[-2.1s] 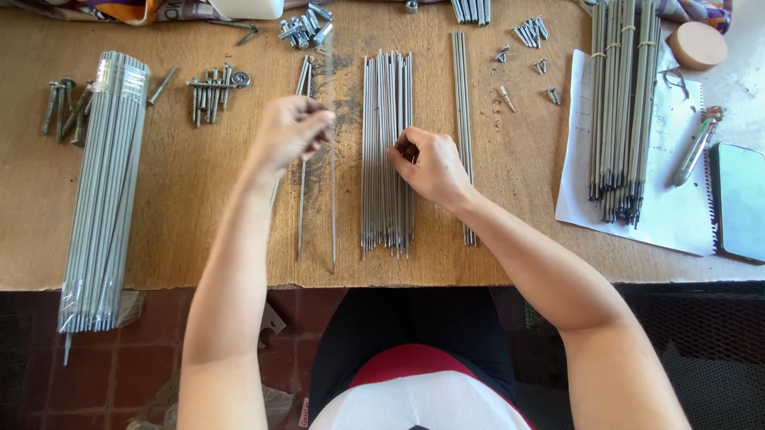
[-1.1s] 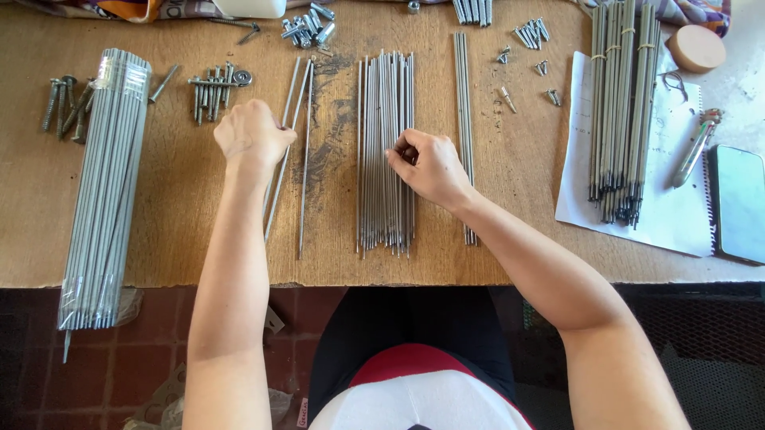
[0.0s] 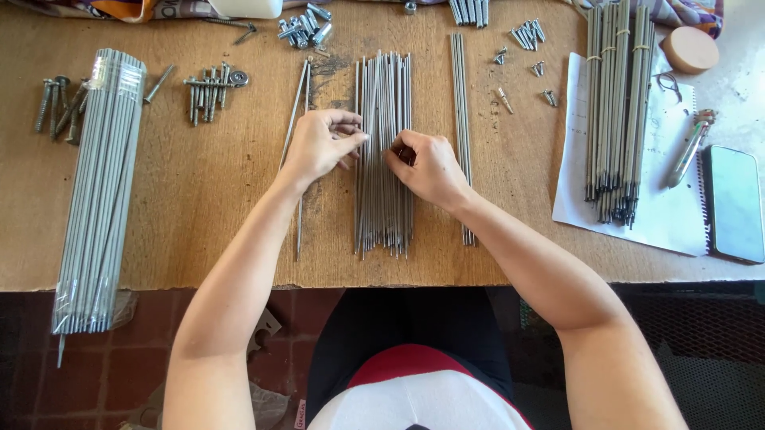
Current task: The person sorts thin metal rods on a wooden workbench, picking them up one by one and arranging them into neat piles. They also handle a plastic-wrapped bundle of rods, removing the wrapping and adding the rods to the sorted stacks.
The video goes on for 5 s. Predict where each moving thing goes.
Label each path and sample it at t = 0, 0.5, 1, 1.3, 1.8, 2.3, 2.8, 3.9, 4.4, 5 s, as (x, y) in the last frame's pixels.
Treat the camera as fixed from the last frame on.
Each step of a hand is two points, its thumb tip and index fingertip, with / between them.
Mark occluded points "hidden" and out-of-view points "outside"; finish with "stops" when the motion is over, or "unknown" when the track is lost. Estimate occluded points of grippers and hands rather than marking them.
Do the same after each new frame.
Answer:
thin metal rod: (285, 152) (284, 151) (270, 147) (304, 153) (362, 154) (325, 157) (366, 156) hidden hidden hidden
thin metal rod: (302, 162) (302, 162) (302, 162) (302, 162) (302, 162) (305, 162) (363, 158) hidden hidden hidden
left hand: (359, 139)/(358, 123) (289, 128)/(279, 129) (273, 130)/(270, 142) (300, 120)/(298, 123) (363, 143)/(358, 143) (309, 143)/(305, 153) (371, 149)/(365, 145) (279, 145)/(281, 143) (261, 156)/(261, 151) (135, 219)/(69, 230)
right hand: (382, 155)/(389, 160) (383, 155)/(390, 161) (384, 156)/(389, 161) (383, 155)/(391, 161) (383, 155)/(389, 160) (386, 158)/(391, 163) (381, 162)/(386, 165) (462, 130)/(476, 125) (455, 128)/(475, 124) (468, 92)/(481, 103)

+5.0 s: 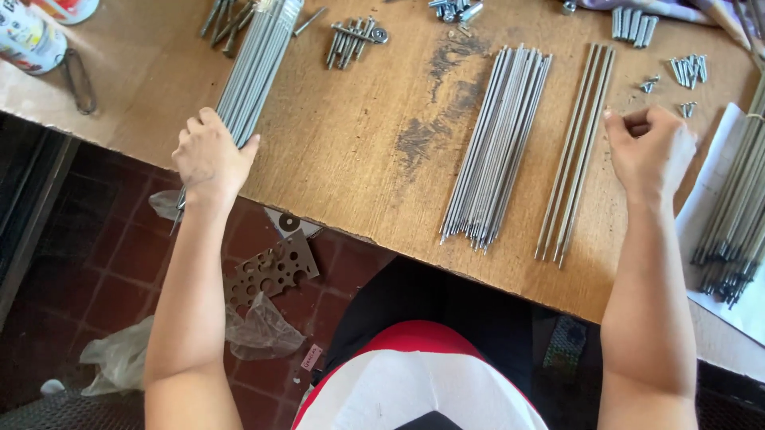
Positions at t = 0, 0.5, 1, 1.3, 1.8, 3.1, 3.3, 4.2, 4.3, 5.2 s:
plastic-wrapped bundle of rods: (243, 93) (247, 92) (263, 108) (261, 110) (285, 111) (300, 98) (298, 100) (298, 111) stops
small metal blade: outside outside outside outside outside outside outside (352, 169) (353, 172) (365, 211)
small set of gray rods: (576, 152) (578, 155) (577, 157) (575, 158) (579, 158) (556, 151) stops
left hand: (261, 136)/(210, 127) (257, 138)/(212, 133) (261, 182)/(230, 190) (228, 200)/(213, 186) (257, 210)/(256, 188) (336, 217)/(326, 200) (332, 215)/(320, 201) (354, 217)/(328, 181) (355, 218)/(328, 182) (367, 229)/(333, 183)
right hand: (608, 111)/(618, 126) (604, 112)/(612, 127) (593, 117)/(599, 127) (578, 121)/(585, 134) (570, 126)/(578, 135) (444, 81)/(457, 71) (406, 11)/(394, 3) (344, 166)/(341, 165) (346, 171)/(346, 170) (378, 213)/(365, 212)

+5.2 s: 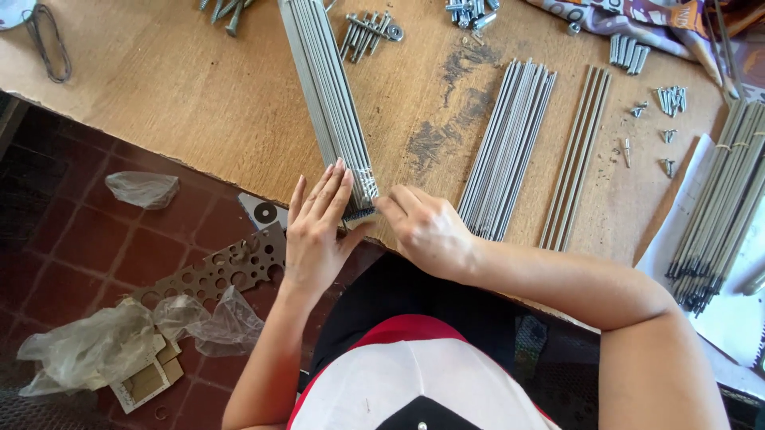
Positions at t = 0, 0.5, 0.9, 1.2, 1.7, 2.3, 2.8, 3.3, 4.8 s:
plastic-wrapped bundle of rods: (325, 98) (328, 98) (328, 96) (329, 99) (325, 96) (323, 97) (244, 95) (217, 91) (251, 83)
small metal blade: (372, 205) (367, 177) (362, 153) (372, 197) (383, 169) (400, 162) (431, 180) (446, 205) (337, 111)
left hand: (381, 224)/(352, 174) (383, 209)/(357, 157) (382, 204)/(349, 152) (389, 224)/(347, 154) (383, 206)/(348, 165) (395, 194)/(321, 150) (221, 214)/(181, 148) (273, 80)/(228, 57) (299, 72)/(304, 90)
right hand: (397, 208)/(383, 206) (378, 178)/(370, 175) (381, 158)/(371, 156) (377, 209)/(378, 201) (397, 171)/(384, 168) (409, 165)/(396, 161) (440, 189)/(425, 183) (454, 209)/(440, 208) (365, 113)/(341, 110)

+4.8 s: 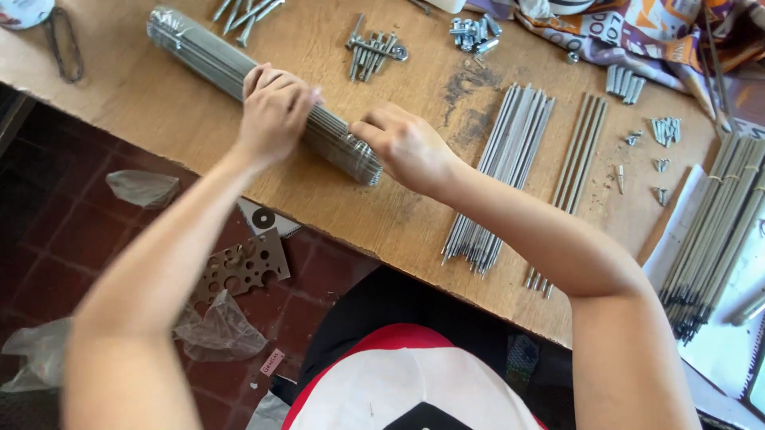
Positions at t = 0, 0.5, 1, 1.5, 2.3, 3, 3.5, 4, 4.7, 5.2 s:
plastic-wrapped bundle of rods: (265, 96) (264, 95) (265, 95) (264, 94) (274, 102) (273, 105) (276, 112) stops
small metal blade: (350, 129) (375, 150) (354, 136) (348, 133) (382, 135) (393, 98) (441, 92) stops
gray coated metal rod: hidden hidden hidden hidden hidden hidden hidden (321, 107) (597, 243) (590, 208)
left hand: (314, 88)/(317, 105) (315, 83)/(310, 99) (316, 82)/(311, 98) (317, 82)/(313, 98) (334, 139)/(316, 97) (297, 183)/(286, 148) (283, 167)/(293, 167) (267, 75)/(280, 57) (582, 170)/(590, 152) (521, 120)/(529, 109)
right hand: (376, 131)/(353, 127) (398, 159)/(375, 150) (371, 145)/(356, 134) (372, 136)/(353, 130) (403, 138)/(385, 133) (401, 109)/(391, 99) (468, 103)/(465, 84) (692, 128)/(686, 130) (610, 215)/(605, 210) (591, 187)/(593, 190)

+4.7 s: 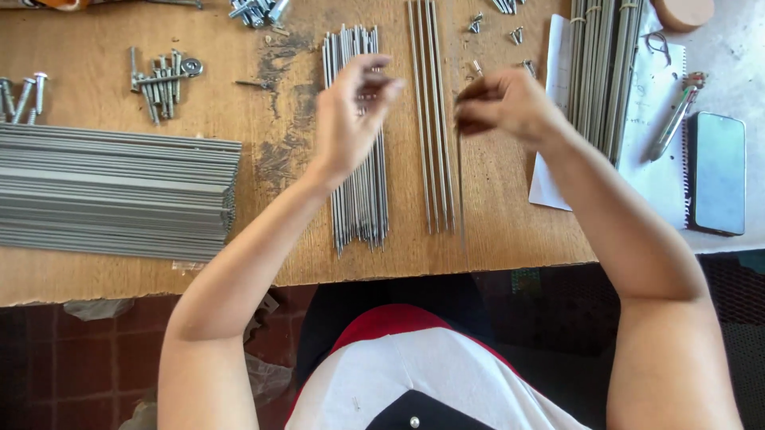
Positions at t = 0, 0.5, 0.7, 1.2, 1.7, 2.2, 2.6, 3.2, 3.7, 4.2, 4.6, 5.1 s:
gray coated metal rod: (460, 149) (449, 115) (449, 115) (441, 110) stops
left hand: (395, 90)/(393, 68) (320, 68)/(316, 53) (325, 68)/(321, 54) (321, 72)/(316, 56) (338, 86)/(328, 73) (341, 82)/(331, 70) (341, 81)/(332, 71) (349, 85)/(341, 76) (348, 85)/(339, 76) (363, 105)/(334, 93) (352, 99)/(331, 85) (351, 89)/(333, 78)
right hand: (461, 114)/(456, 111) (442, 92)/(447, 94) (442, 90)/(447, 91) (438, 94)/(441, 95) (422, 102)/(421, 90) (587, 36)/(607, 29) (593, 53)/(600, 54) (585, 44)/(613, 35) (586, 23)/(617, 8) (386, 101)/(398, 102) (434, 62)/(453, 58) outside/(609, 2)

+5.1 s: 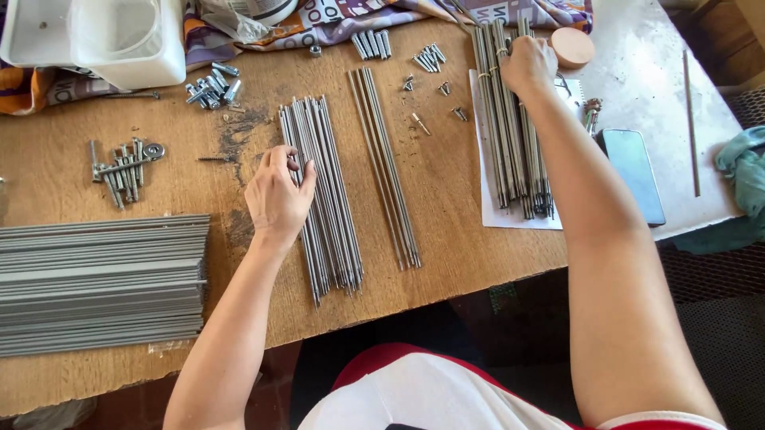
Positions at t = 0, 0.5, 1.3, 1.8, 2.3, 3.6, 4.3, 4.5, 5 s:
rubber-banded bundle of rods: (538, 113) (532, 105) (454, 77) (422, 250) (413, 244) (395, 269) (386, 272) (392, 279) (393, 267)
left hand: (311, 162)/(294, 154) (306, 155)/(289, 146) (418, 154)/(417, 158) (394, 262)/(366, 290) (397, 251)/(379, 280) (335, 286)/(298, 304) (340, 291)/(307, 310) (334, 301)/(299, 317) (324, 301)/(294, 324)
right hand: (503, 62)/(514, 63) (507, 44)/(529, 36) (512, 60)/outside (443, 224)/(457, 226) (425, 235)/(419, 220) (445, 266)/(441, 255) (437, 262)/(430, 249) (445, 281)/(435, 259) (473, 249)/(467, 245)

